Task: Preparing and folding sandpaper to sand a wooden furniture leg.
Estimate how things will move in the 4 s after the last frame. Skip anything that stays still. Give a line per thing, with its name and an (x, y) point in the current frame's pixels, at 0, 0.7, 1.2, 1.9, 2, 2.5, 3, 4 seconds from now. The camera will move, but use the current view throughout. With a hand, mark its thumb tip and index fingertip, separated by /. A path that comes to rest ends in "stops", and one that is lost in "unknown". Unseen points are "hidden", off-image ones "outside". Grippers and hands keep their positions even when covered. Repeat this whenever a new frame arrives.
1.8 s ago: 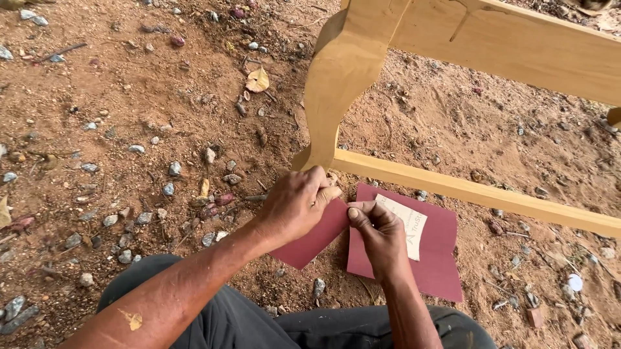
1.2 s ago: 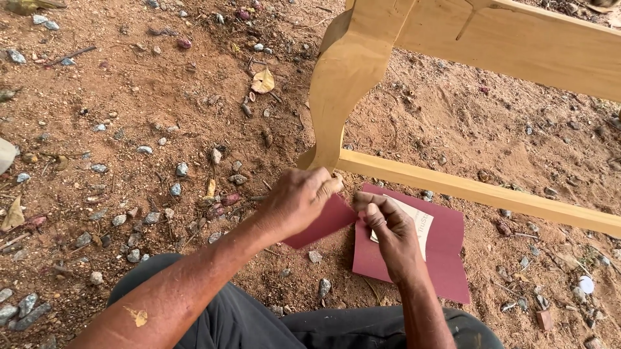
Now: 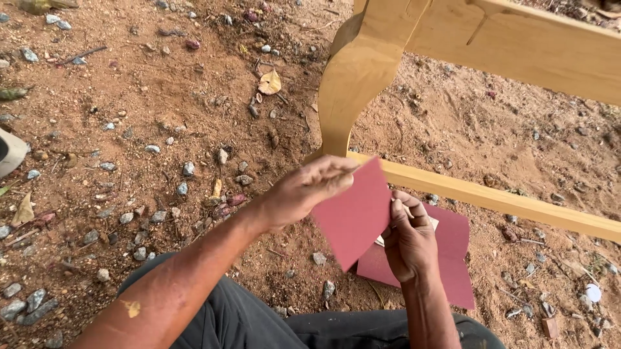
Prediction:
folded maroon sandpaper strip: (353, 213) (363, 192) (380, 196) (372, 179) (372, 184) (375, 222) stops
left hand: (344, 181)/(353, 181) (355, 191)/(356, 155) (386, 233)/(364, 198) (315, 155)/(321, 167) (324, 162)/(334, 169) (375, 229)/(380, 234) (369, 201)/(352, 188) (363, 198)/(361, 179)
right hand: (401, 203)/(398, 197) (371, 262)/(365, 190) (395, 260)/(373, 247) (413, 208)/(417, 197) (404, 209)/(434, 201) (431, 259)/(368, 218) (388, 230)/(382, 208) (384, 223)/(378, 209)

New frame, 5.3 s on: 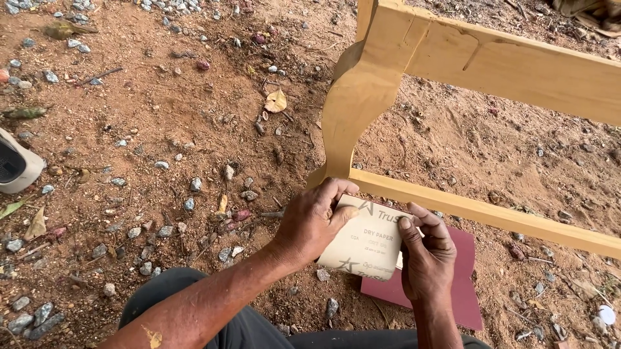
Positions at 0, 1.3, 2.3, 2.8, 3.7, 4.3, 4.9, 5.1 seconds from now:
folded maroon sandpaper strip: (364, 238) (360, 254) (356, 249) (357, 253) (357, 243) (363, 207) (358, 200) (353, 194)
left hand: (354, 210)/(348, 192) (368, 225)/(364, 210) (354, 213)/(351, 202) (358, 219)/(354, 206) (358, 217)/(343, 219) (341, 189)/(338, 196) (335, 179)/(328, 193) (328, 175)/(323, 189)
right hand: (407, 226)/(412, 209) (389, 226)/(386, 215) (412, 231)/(403, 211) (413, 230)/(404, 218) (381, 225)/(396, 193) (372, 223)/(373, 214) (382, 219)/(381, 221) (378, 220)/(374, 217)

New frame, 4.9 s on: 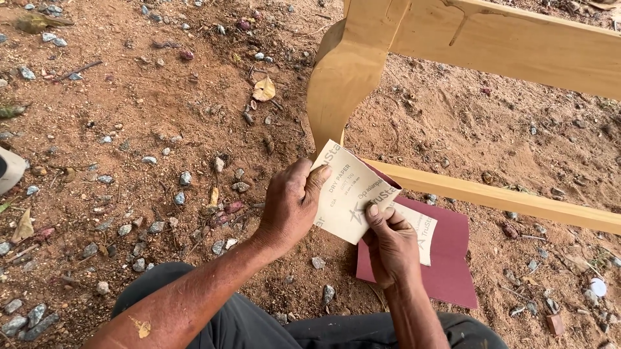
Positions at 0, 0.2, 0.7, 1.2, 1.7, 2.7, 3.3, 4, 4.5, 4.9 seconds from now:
folded maroon sandpaper strip: (349, 192) (345, 186) (346, 186) (332, 173) (362, 201) (360, 205) (361, 215) (353, 194) (360, 209) (348, 232)
left hand: (325, 171)/(319, 186) (318, 167)/(313, 182) (321, 167)/(316, 183) (302, 154)/(301, 169) (335, 186)/(328, 197) (336, 191)/(328, 201) (341, 195)/(331, 203) (324, 180)/(326, 191) (335, 201)/(328, 213) (334, 194)/(325, 181)
right hand: (375, 210)/(374, 213) (371, 211)/(367, 209) (357, 215)/(346, 215) (356, 214)/(355, 230) (384, 203)/(381, 197) (397, 202)/(392, 199) (414, 204)/(397, 206) (381, 209)/(375, 203) (401, 204)/(394, 207) (380, 210)/(372, 214)

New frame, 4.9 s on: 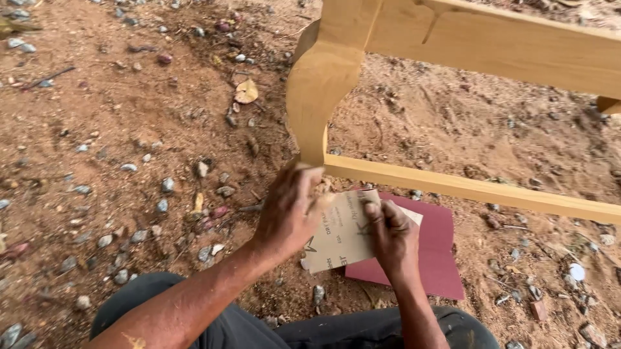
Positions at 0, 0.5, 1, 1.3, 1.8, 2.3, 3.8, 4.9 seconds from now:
folded maroon sandpaper strip: (340, 230) (326, 241) (320, 228) (327, 249) (313, 259) (301, 230) (318, 254) (306, 232)
left hand: (324, 192)/(314, 180) (338, 192)/(329, 199) (318, 183)/(314, 188) (342, 208)/(332, 212) (336, 209)/(329, 207) (317, 174)/(307, 178) (334, 199)/(329, 203) (319, 174)/(311, 178)
right hand: (371, 207)/(364, 211) (358, 220)/(346, 217) (368, 218)/(365, 221) (355, 214)/(356, 208) (345, 214)/(349, 207) (339, 222)/(346, 215) (347, 218)/(345, 213) (343, 218)/(350, 212)

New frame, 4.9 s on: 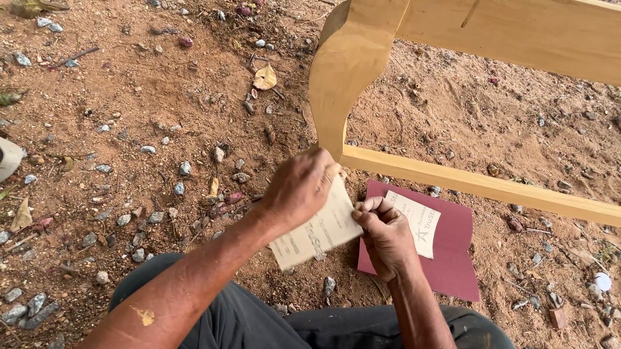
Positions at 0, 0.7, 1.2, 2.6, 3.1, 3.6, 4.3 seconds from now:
folded maroon sandpaper strip: (318, 228) (316, 252) (316, 231) (323, 244) (320, 255) (312, 222) (299, 222)
left hand: (333, 170)/(325, 173) (340, 202)/(334, 210) (335, 176)/(328, 179) (341, 199)/(335, 201) (352, 200)/(340, 202) (327, 170)/(316, 173) (306, 162)/(303, 169)
right hand: (356, 215)/(363, 209) (353, 214)/(361, 207) (352, 215)/(359, 209) (359, 213)/(364, 207) (359, 208)/(368, 204) (356, 217)/(365, 212) (378, 216)/(385, 210)

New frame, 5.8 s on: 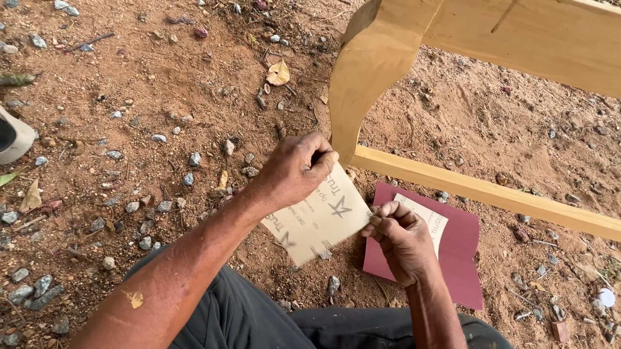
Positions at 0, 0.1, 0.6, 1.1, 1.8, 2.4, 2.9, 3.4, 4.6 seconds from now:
folded maroon sandpaper strip: (316, 215) (318, 218) (315, 218) (383, 195) (347, 233) (339, 235) (334, 251) (330, 245) (336, 235)
left hand: (334, 157)/(323, 165) (334, 160)/(325, 166) (321, 152)/(317, 162) (358, 191)/(355, 172) (363, 205)/(361, 202) (365, 197)/(353, 193) (370, 202)/(356, 204) (368, 201)/(350, 194) (358, 192)/(343, 197)
right hand: (376, 219)/(381, 214) (379, 219)/(385, 214) (349, 242)/(351, 201) (409, 201)/(393, 208) (373, 225)/(385, 194) (366, 229)/(365, 203) (370, 215)/(364, 213) (368, 220)/(364, 213) (375, 212)/(366, 222)

